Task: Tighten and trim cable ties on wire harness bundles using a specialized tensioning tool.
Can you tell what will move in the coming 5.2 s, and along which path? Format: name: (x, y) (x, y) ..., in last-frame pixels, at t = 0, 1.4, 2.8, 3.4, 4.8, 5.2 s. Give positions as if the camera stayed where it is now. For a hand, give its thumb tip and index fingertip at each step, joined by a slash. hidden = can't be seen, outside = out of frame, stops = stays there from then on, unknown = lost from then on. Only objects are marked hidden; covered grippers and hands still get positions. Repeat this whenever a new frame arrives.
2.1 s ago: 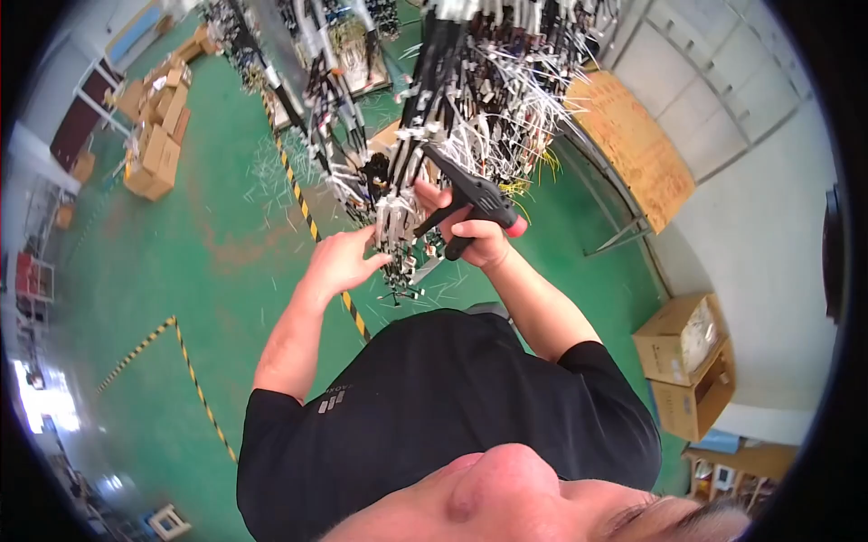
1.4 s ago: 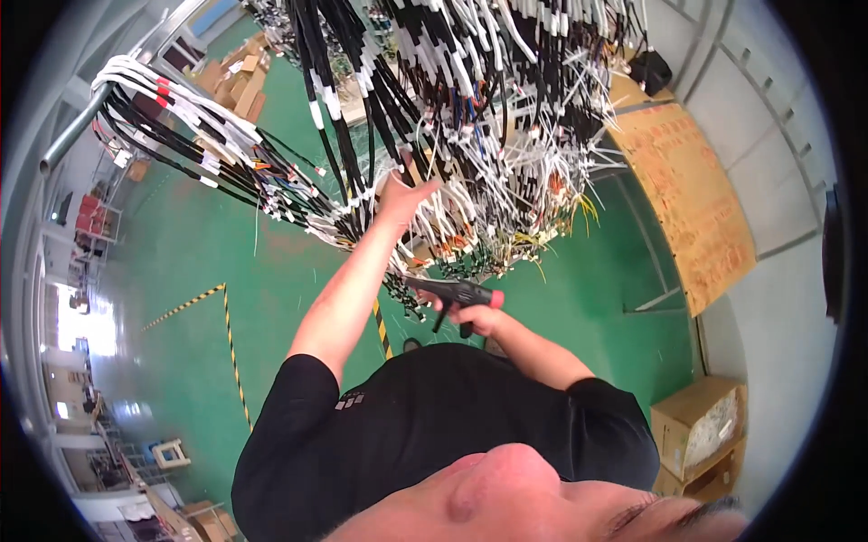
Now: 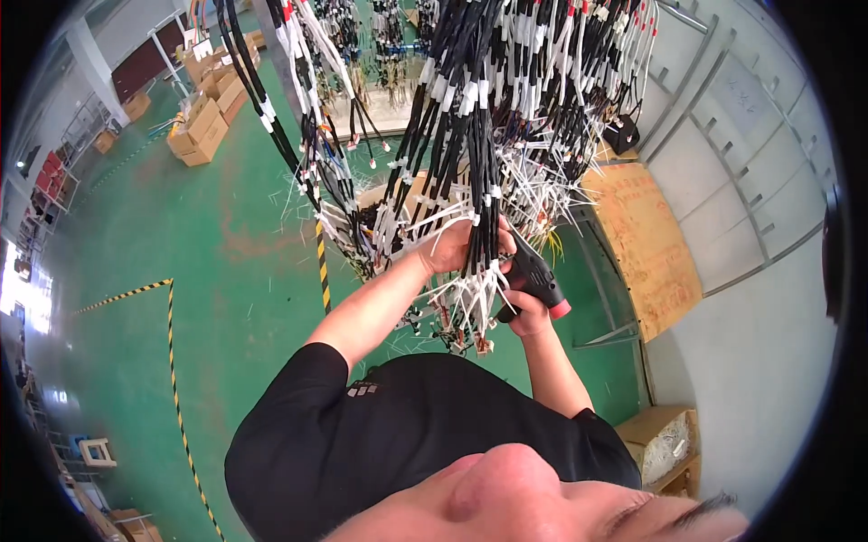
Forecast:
black cable tie gun with red cap: (532, 274) (529, 134) (624, 246) (590, 256) (568, 242) (545, 261)
black and white wire harness bundle: (468, 176) (469, 159) (473, 157) (459, 186) (444, 191) (447, 189)
left hand: (476, 220)/(506, 224) (524, 218)/(502, 200) (504, 229)/(506, 227) (470, 237)/(481, 235) (454, 250)/(464, 239) (460, 250)/(468, 239)
right hand: (505, 295)/(504, 268) (513, 164)/(469, 117) (594, 261)/(594, 222) (569, 278)/(564, 246) (561, 257)/(540, 223) (541, 263)/(541, 245)

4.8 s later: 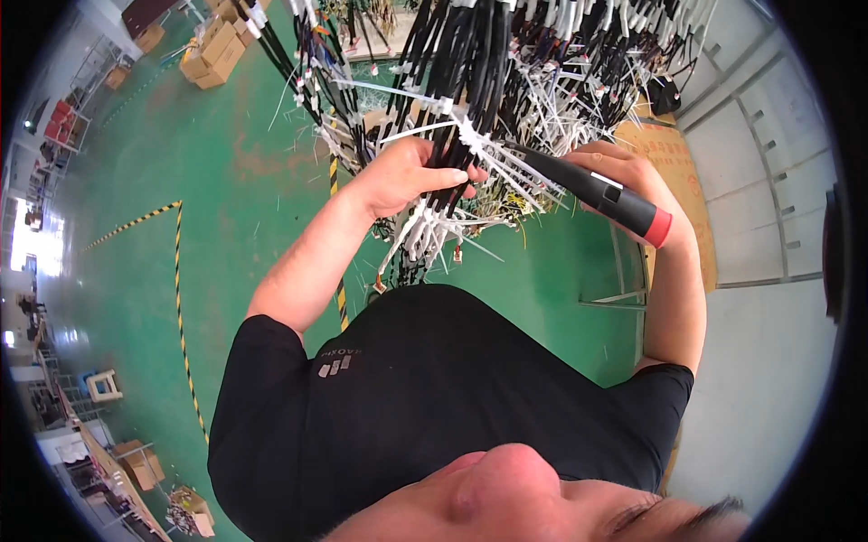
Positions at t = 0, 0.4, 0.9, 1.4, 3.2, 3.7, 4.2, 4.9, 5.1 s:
black cable tie gun with red cap: (597, 192) (566, 209) (625, 197) (573, 213) (597, 211) (583, 225) (642, 205) (594, 209) (590, 216)
black and white wire harness bundle: (454, 108) (462, 106) (468, 108) (468, 105) (468, 100) stops
left hand: (460, 178)/(475, 167) (468, 180)/(480, 169) (477, 173)/(486, 167) (487, 172)/(474, 175) (479, 168)/(471, 169) stops
right hand: (586, 208)/(567, 163) (561, 210)/(564, 189) (595, 214)/(596, 170) (572, 222)/(560, 172) (582, 215)/(579, 172) (561, 243)/(558, 194) (609, 234)/(609, 190) (572, 237)/(572, 184) (566, 238)/(565, 184)

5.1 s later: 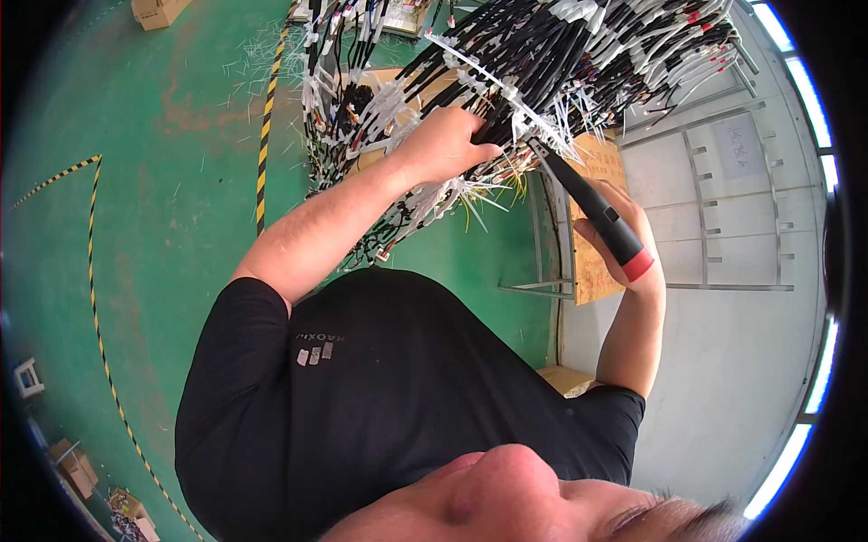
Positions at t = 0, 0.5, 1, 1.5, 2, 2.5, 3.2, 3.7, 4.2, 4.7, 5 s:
black cable tie gun with red cap: (599, 211) (577, 213) (577, 222) (573, 224) (574, 225) (576, 226) (551, 221) (583, 216) (548, 221) (579, 212) (584, 199)
left hand: (496, 154)/(479, 152) (500, 149)/(485, 152) (493, 152)/(485, 149) (494, 152)/(489, 142) (500, 150)/(495, 141) (503, 155)/(498, 146) (501, 150)/(493, 131) (503, 157)/(496, 140) (508, 167)/(501, 143) (492, 153)/(497, 138) (492, 140)/(500, 135)
right hand: (577, 226)/(581, 182) (565, 221)/(573, 180) (560, 226)/(568, 190) (558, 231)/(567, 192) unknown

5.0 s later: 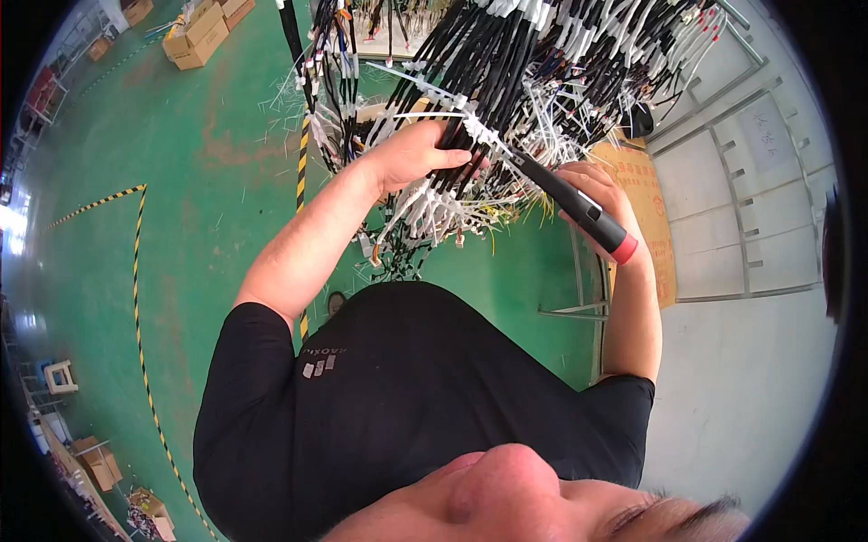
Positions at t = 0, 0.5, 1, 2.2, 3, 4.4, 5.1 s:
black cable tie gun with red cap: (576, 207) (544, 222) (566, 222) (614, 203) (553, 124) (579, 167) (556, 170)
left hand: (472, 158)/(484, 152) (472, 161)/(480, 144) (451, 183)/(497, 169) (486, 171)/(484, 141) (469, 162)/(466, 106) (462, 163)/(484, 143) (466, 164)/(483, 143)
right hand: (560, 212)/(559, 177) (539, 220)/(544, 205) (551, 217)/(566, 189) (580, 212)/(592, 168) (560, 152)/(553, 121) (556, 189)/(552, 151) (548, 182)/(534, 141)

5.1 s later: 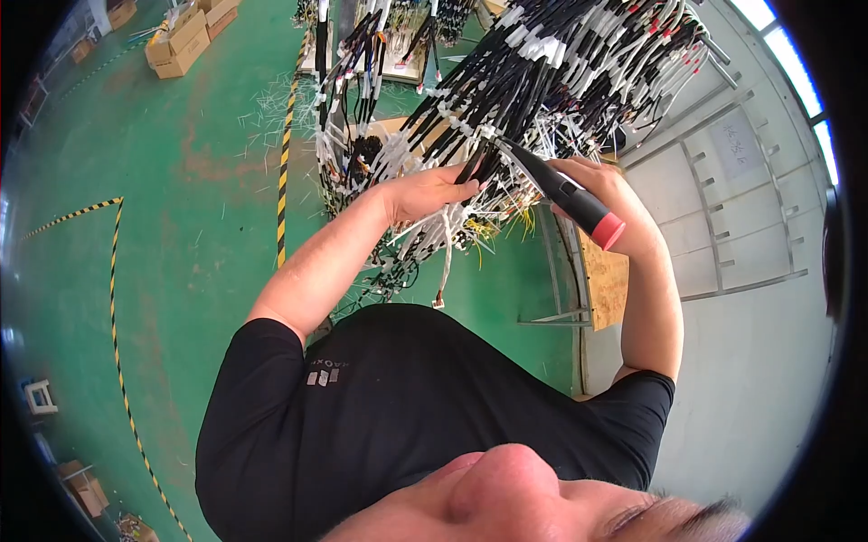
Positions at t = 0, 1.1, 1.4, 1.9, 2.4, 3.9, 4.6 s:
black cable tie gun with red cap: (567, 194) (579, 177) (567, 197) (576, 208) (526, 225) (562, 208) (558, 216)
left hand: (481, 186)/(491, 167) (482, 184)/(475, 140) (485, 185)/(474, 135) (480, 181)/(479, 143) (482, 185)/(485, 158) (477, 174)/(470, 166) (480, 179)/(460, 172)
right hand: (561, 204)/(548, 168) (565, 199)/(559, 171) (559, 207)/(554, 179) (569, 210)/(569, 178) (552, 218)/(546, 187) (548, 213)/(552, 189) (555, 217)/(555, 186)

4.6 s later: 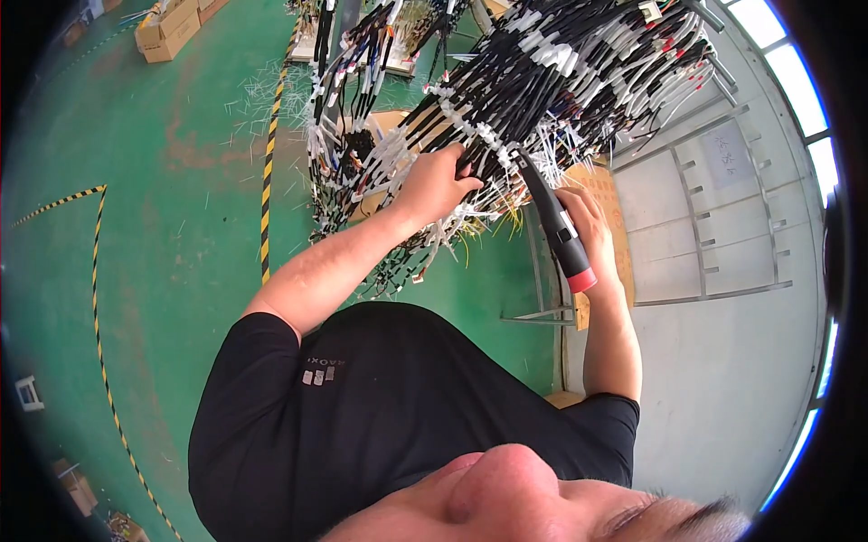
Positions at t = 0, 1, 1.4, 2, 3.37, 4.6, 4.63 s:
black cable tie gun with red cap: (557, 225) (568, 209) (577, 204) (565, 206) (498, 242) (440, 292) (438, 291)
black and white wire harness bundle: (475, 122) (479, 121) (479, 120) (479, 120) (434, 146) (410, 171) (411, 170)
left hand: (479, 183)/(459, 174) (470, 174)/(475, 153) (478, 178)/(475, 156) (482, 174)/(483, 172) (437, 238)/(439, 201) (386, 287)/(396, 256) (387, 288)/(398, 255)
right hand: (554, 225)/(556, 195) (552, 220)/(560, 188) (555, 223)/(562, 190) (550, 220)/(551, 194) (476, 253)/(485, 207) (453, 283)/(446, 266) (451, 282)/(444, 265)

